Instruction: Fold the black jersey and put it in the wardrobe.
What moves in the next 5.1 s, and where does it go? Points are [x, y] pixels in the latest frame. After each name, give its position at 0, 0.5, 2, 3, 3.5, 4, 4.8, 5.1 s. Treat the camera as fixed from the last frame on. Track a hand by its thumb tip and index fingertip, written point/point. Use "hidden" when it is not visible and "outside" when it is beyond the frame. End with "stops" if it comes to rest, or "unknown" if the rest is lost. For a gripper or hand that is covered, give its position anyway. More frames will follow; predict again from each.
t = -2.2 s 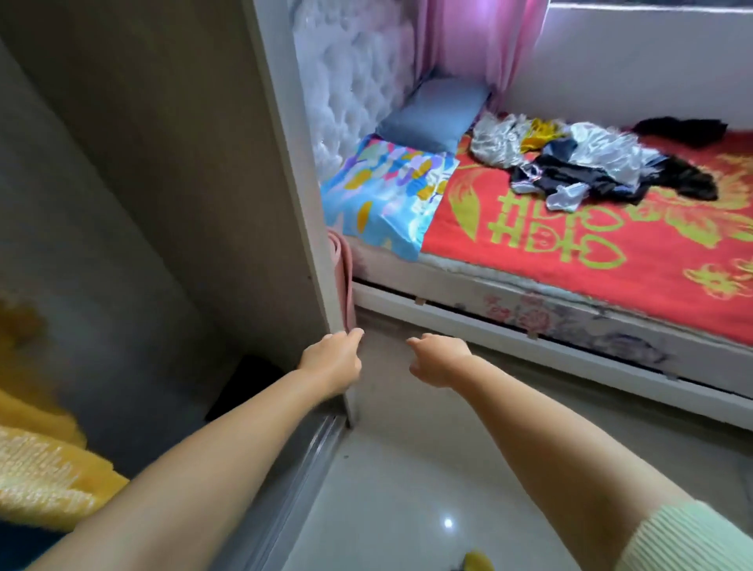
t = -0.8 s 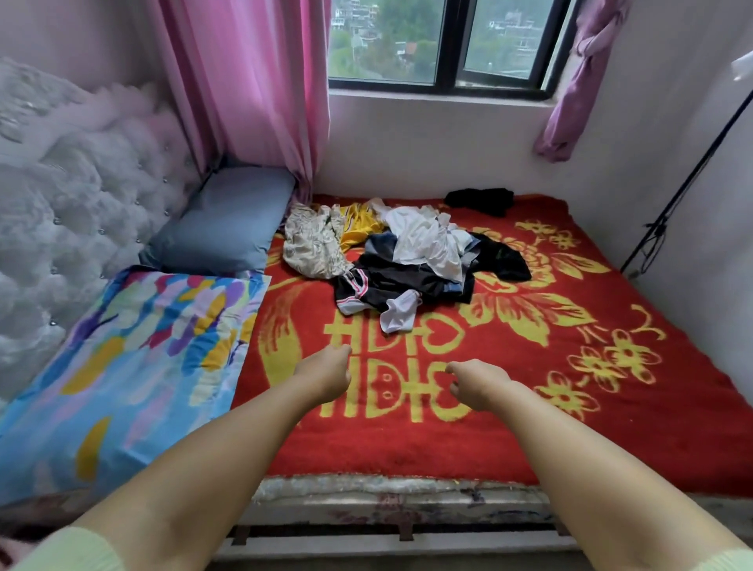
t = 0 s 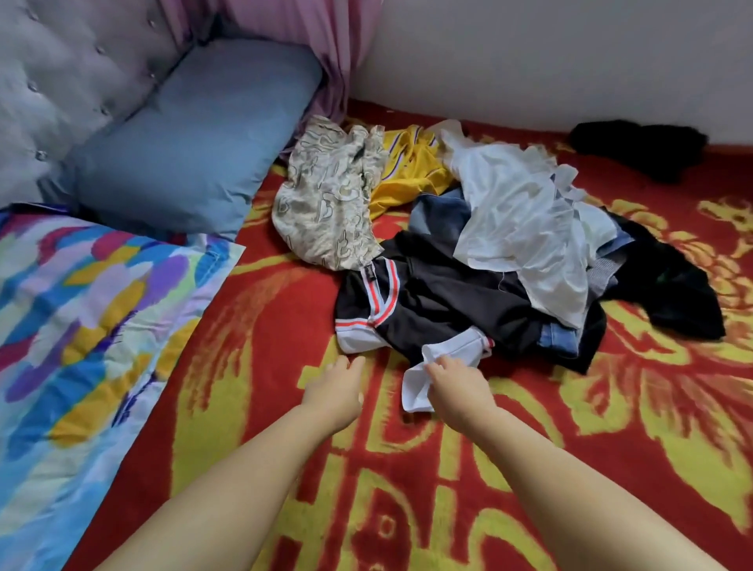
black jersey with red and white trim: [441, 300] [435, 300] [473, 506] outside outside outside outside outside
left hand: [356, 385]/[358, 359] [345, 332]/[348, 329] unknown
right hand: [439, 384]/[428, 365] [422, 342]/[406, 324] outside/[731, 347] unknown

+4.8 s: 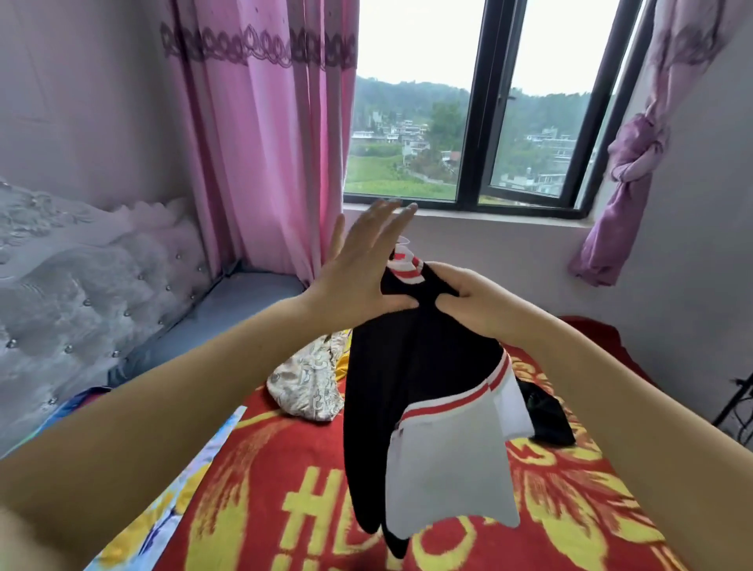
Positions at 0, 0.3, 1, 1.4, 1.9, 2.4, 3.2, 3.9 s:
black jersey with red and white trim: [412, 389] [382, 405] [346, 399] [364, 330] [402, 471] outside [393, 550] [393, 541]
left hand: [415, 297]/[414, 210] [404, 280]/[410, 279] [332, 276]/[334, 280] [322, 212]/[319, 216] [383, 524]/[374, 522] outside outside outside
right hand: [436, 297]/[396, 276] [430, 351]/[418, 317] [473, 401]/[482, 406] [505, 294]/[498, 292] [554, 491]/[533, 481] outside/[485, 558] outside outside

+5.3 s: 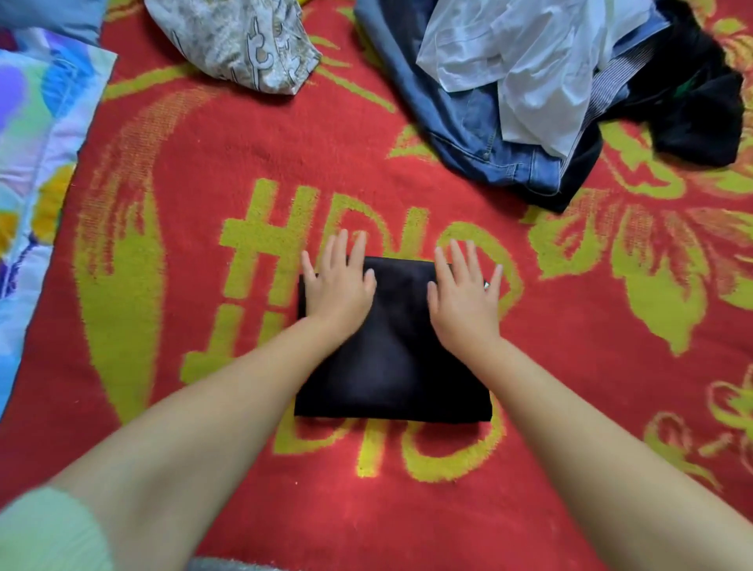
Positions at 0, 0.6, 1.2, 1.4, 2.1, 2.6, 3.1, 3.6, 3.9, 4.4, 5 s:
black jersey with red and white trim: [395, 341] [397, 331] [397, 310] [381, 379] hidden hidden hidden outside outside outside outside
left hand: [367, 271]/[355, 234] [377, 378]/[375, 322] [309, 350]/[355, 308] [253, 357]/[314, 296] outside unknown
right hand: [431, 285]/[437, 250] [406, 395]/[398, 334] [461, 346]/[417, 302] [435, 349]/[391, 306] outside unknown

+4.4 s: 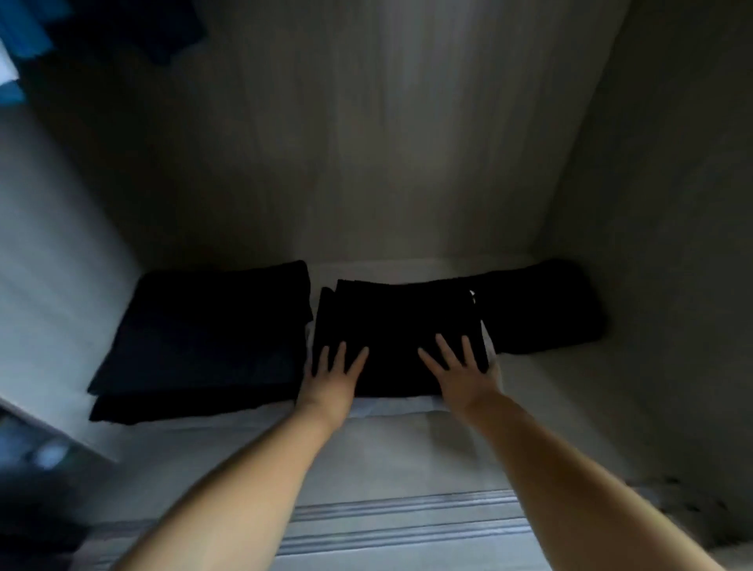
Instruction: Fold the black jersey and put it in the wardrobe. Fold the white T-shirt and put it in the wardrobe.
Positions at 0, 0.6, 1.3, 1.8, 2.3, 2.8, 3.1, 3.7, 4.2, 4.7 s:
left hand: [339, 378]/[361, 337] [438, 409]/[456, 360] unknown
right hand: [442, 383]/[419, 339] [537, 456]/[494, 385] unknown

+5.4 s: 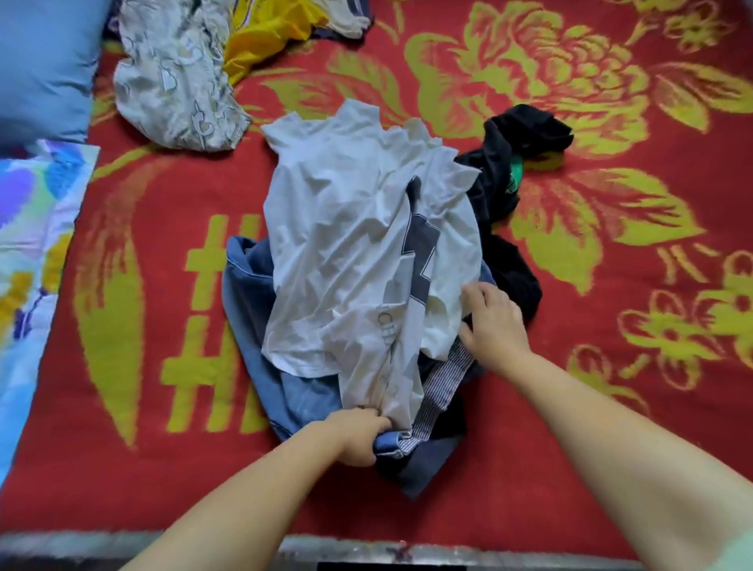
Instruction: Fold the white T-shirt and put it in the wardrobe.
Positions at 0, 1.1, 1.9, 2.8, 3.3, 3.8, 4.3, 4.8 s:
cream-white HOMERANDS T-shirt: [453, 271] [386, 238] outside outside outside outside hidden outside
white T-shirt with dark print: [353, 253] [319, 218] stops
blue jeans: [306, 383] outside stops
black garment with green label: [504, 194] outside stops
left hand: [375, 454]/[390, 431] [386, 176]/[377, 159] unknown
right hand: [465, 322]/[466, 288] outside unknown

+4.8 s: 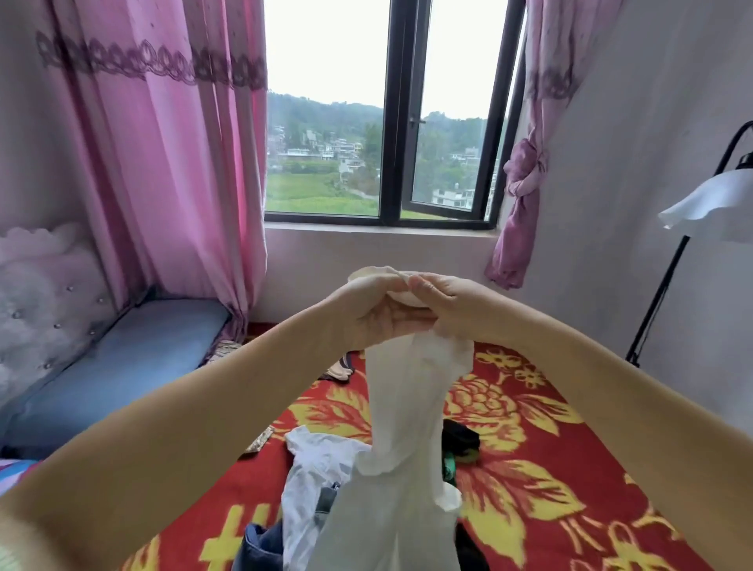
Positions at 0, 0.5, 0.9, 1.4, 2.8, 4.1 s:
cream-white HOMERANDS T-shirt: [406, 430] [430, 420] [463, 425] [599, 414] outside outside
left hand: [422, 290]/[437, 291] [438, 301]/[432, 292] [496, 307]/[495, 301] [602, 263]/[576, 260] outside outside
right hand: [397, 281]/[388, 275] [459, 292]/[430, 278] [566, 349]/[552, 367] [693, 295]/[688, 307] outside outside

